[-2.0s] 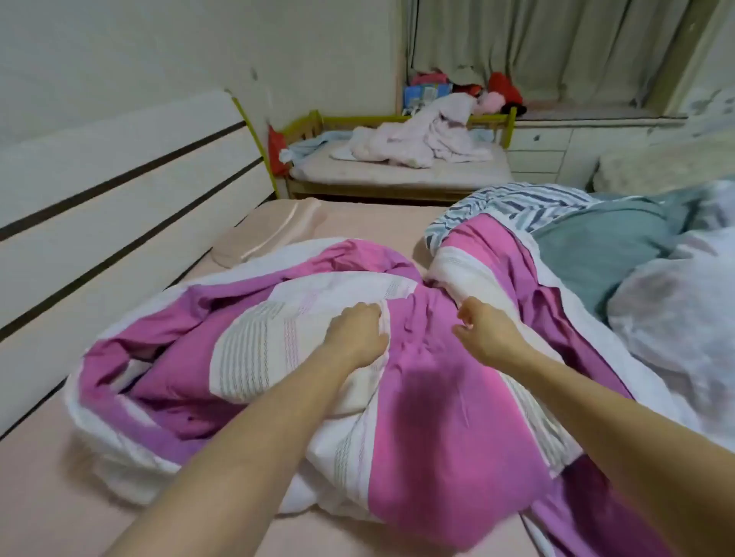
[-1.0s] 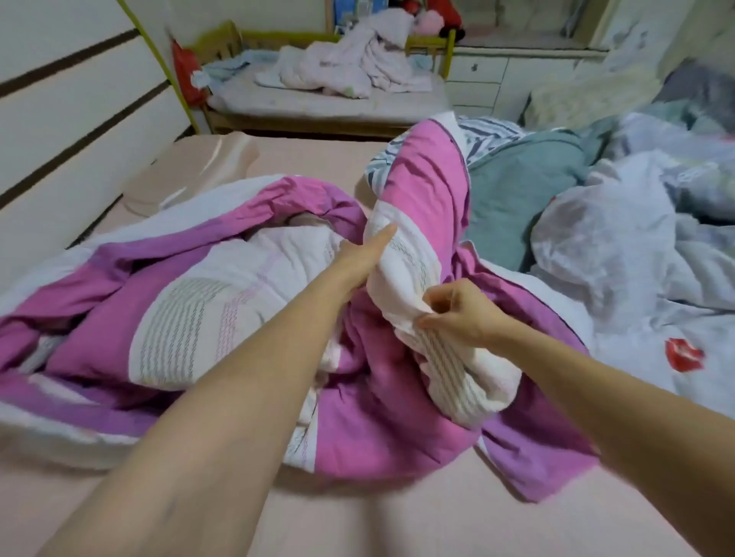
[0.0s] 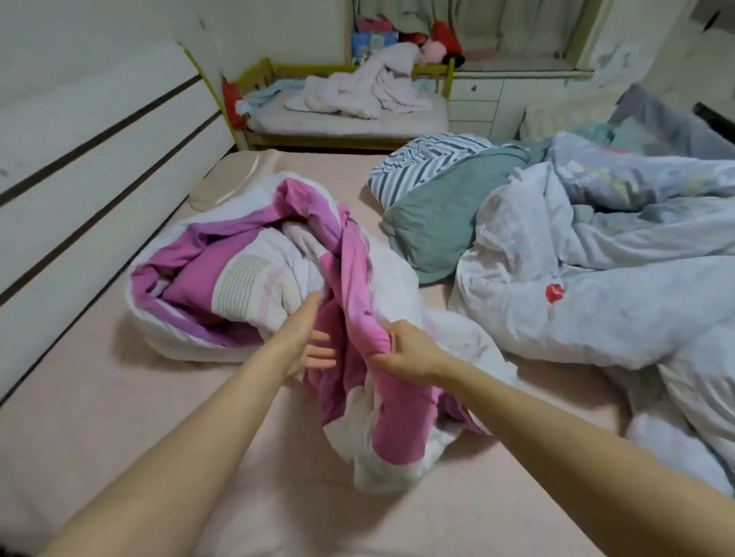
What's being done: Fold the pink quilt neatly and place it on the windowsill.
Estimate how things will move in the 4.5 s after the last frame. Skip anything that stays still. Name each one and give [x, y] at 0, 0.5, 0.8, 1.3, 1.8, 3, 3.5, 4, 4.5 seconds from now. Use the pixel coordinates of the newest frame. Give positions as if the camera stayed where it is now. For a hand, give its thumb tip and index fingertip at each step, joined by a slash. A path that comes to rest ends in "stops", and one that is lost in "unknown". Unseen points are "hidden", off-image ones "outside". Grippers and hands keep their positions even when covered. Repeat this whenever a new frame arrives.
pink and white striped quilt: [333, 310] [322, 357] [333, 355] [380, 349] [401, 353] outside outside outside outside
left hand: [327, 296]/[326, 320] [332, 394]/[325, 373] [356, 396]/[345, 378] [433, 376]/[408, 366] [463, 366]/[453, 358] outside outside outside outside
right hand: [373, 356]/[385, 352] [369, 460]/[371, 469] [471, 383]/[483, 389] [471, 338]/[474, 349] [500, 384]/[499, 375] outside outside outside outside

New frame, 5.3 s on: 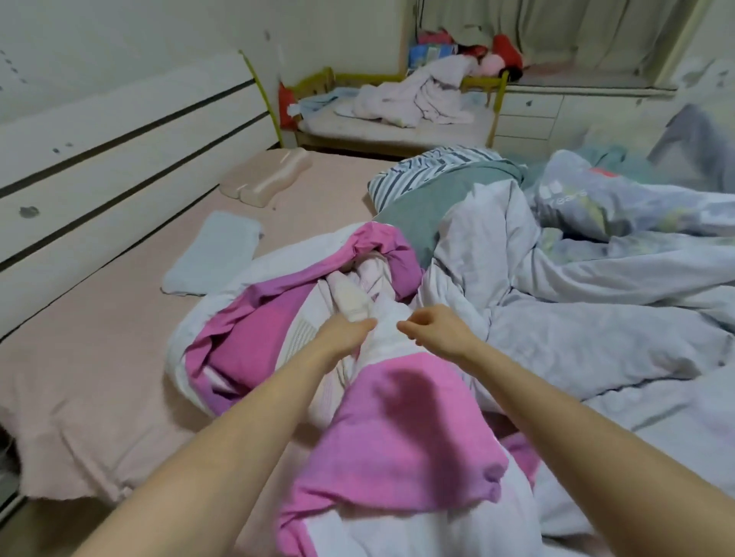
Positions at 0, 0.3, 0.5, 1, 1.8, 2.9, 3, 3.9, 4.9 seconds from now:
pink and white striped quilt: [379, 373] [371, 343] [352, 346] [267, 374] [214, 357] [157, 302] [138, 281] [114, 310] [167, 330]
left hand: [376, 316]/[356, 321] [368, 307]/[357, 308] [348, 307]/[345, 317] [269, 310]/[262, 315] [204, 321]/[191, 259] [127, 244]/[132, 242] [124, 220]/[122, 219] [89, 252]/[107, 254] [190, 223]/[200, 244]
right hand: [399, 321]/[406, 333] [380, 303]/[409, 309] [368, 304]/[378, 307] [226, 344]/[222, 345] [266, 300]/[261, 237] [151, 208]/[146, 208] [148, 192]/[145, 192] [90, 283]/[112, 288] [162, 270]/[156, 272]

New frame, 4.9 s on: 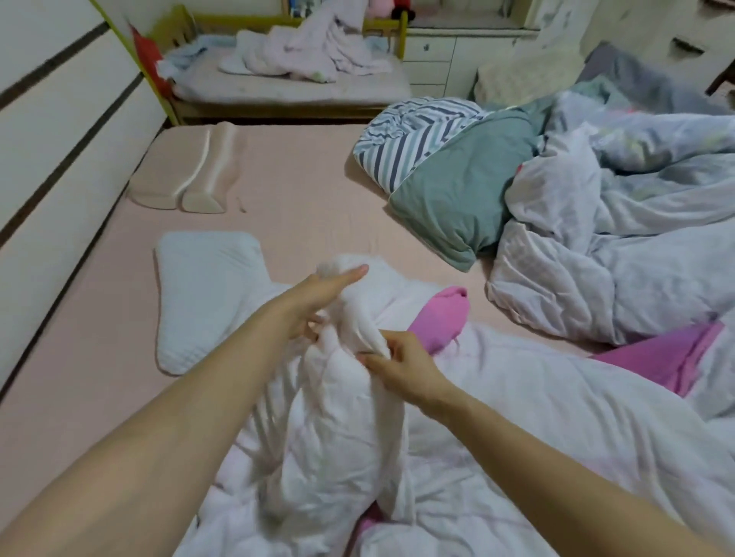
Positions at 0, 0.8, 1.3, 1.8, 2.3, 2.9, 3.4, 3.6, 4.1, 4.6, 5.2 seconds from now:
pink and white striped quilt: [459, 442] outside outside outside outside [54, 420] [136, 391] [177, 382] [230, 391] [191, 366] [119, 376]
left hand: [371, 269]/[342, 293] outside outside outside outside outside [22, 349]/[36, 319] [72, 360]/[84, 312] [148, 384]/[169, 317] [19, 236]/[24, 238] outside
right hand: [363, 357]/[376, 365] outside outside [24, 556]/[44, 494] outside/[2, 471] [12, 373]/[23, 354] [87, 338]/[122, 298] [138, 365]/[178, 309] [191, 372]/[209, 342] [208, 286]/[231, 287] outside

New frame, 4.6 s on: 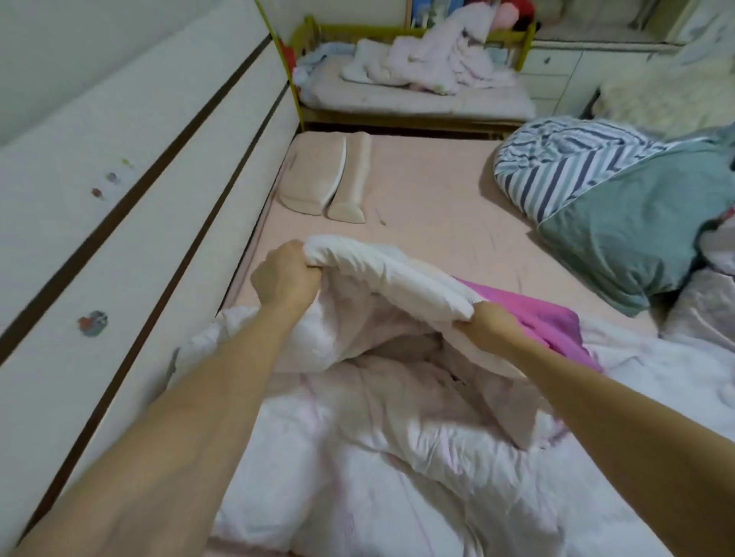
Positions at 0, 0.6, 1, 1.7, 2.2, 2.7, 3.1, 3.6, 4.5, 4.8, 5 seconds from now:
pink and white striped quilt: [459, 408] [341, 396] [327, 418] [321, 462] [291, 508] [303, 498] [305, 479] [329, 478] outside outside outside
left hand: [305, 256]/[301, 257] [134, 448]/[123, 462] [191, 477]/[185, 485] [162, 433]/[178, 429] [18, 465]/[30, 453] outside/[77, 538] [169, 478]/[160, 472] [253, 444]/[234, 447] outside outside outside
right hand: [452, 321]/[466, 322] [206, 412]/[221, 380] [206, 522]/[219, 445] [215, 378]/[210, 392] [170, 408]/[165, 424] [228, 487]/[225, 440] [294, 428]/[290, 415] [310, 459]/[283, 415] outside outside outside

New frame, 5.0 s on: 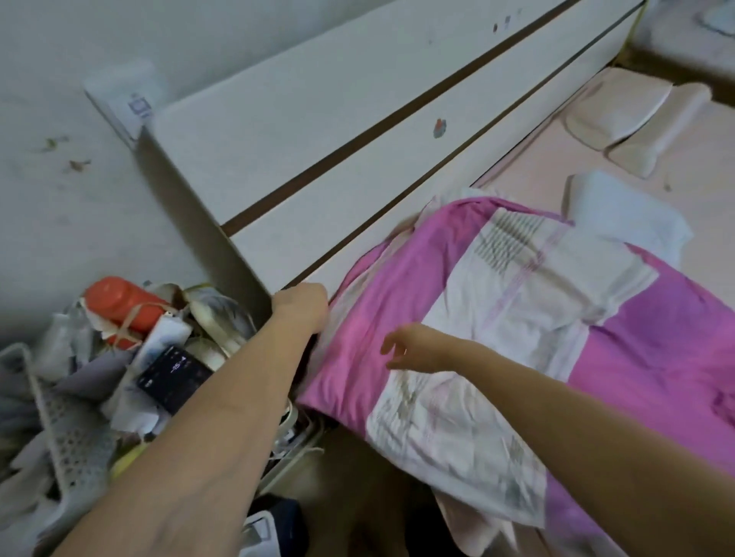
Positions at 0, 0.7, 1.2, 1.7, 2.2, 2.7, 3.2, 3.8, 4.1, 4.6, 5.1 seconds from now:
pink and white striped quilt: [551, 362] [548, 284] [554, 286] [585, 237] [568, 268] [574, 193] [560, 198] [554, 198] [566, 188] [570, 213] [556, 256]
left hand: [312, 310]/[312, 305] [460, 202]/[453, 201] [493, 223]/[489, 227] [531, 163]/[509, 182] [499, 215]/[508, 208] [549, 97]/[542, 105] [583, 65]/[560, 81] [569, 73]/[553, 65] [528, 94]/[522, 99] [507, 167]/[504, 144] [495, 207]/[491, 200]
right hand: [386, 363]/[384, 352] [515, 199]/[505, 195] [530, 232]/[524, 214] [503, 203]/[498, 198] [494, 203]/[499, 225] [545, 59]/[539, 51] [568, 125]/[574, 127] [556, 122]/[583, 101] [568, 105]/[570, 95] [525, 168]/[546, 151] [514, 221]/[516, 224]

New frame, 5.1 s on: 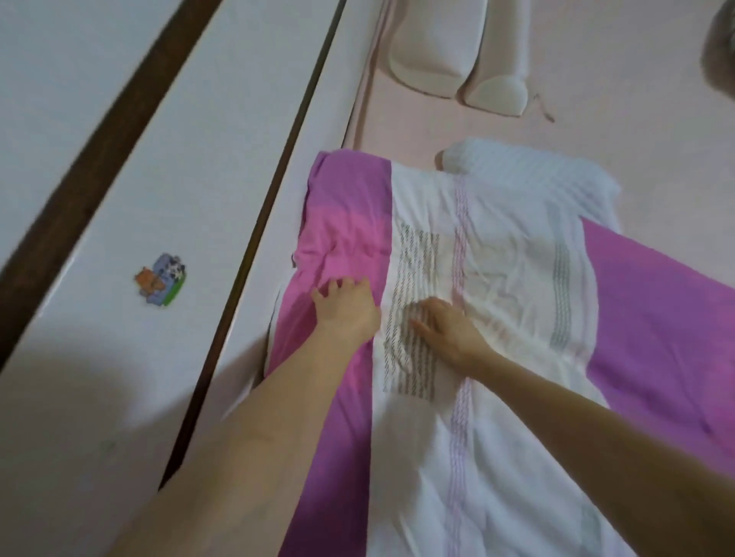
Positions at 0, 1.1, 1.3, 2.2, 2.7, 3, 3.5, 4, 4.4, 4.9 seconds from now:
pink and white striped quilt: [505, 356] outside outside outside outside outside outside outside hidden hidden
left hand: [373, 304]/[359, 284] outside outside outside outside outside outside outside unknown
right hand: [412, 315]/[415, 305] outside outside outside outside outside outside outside unknown

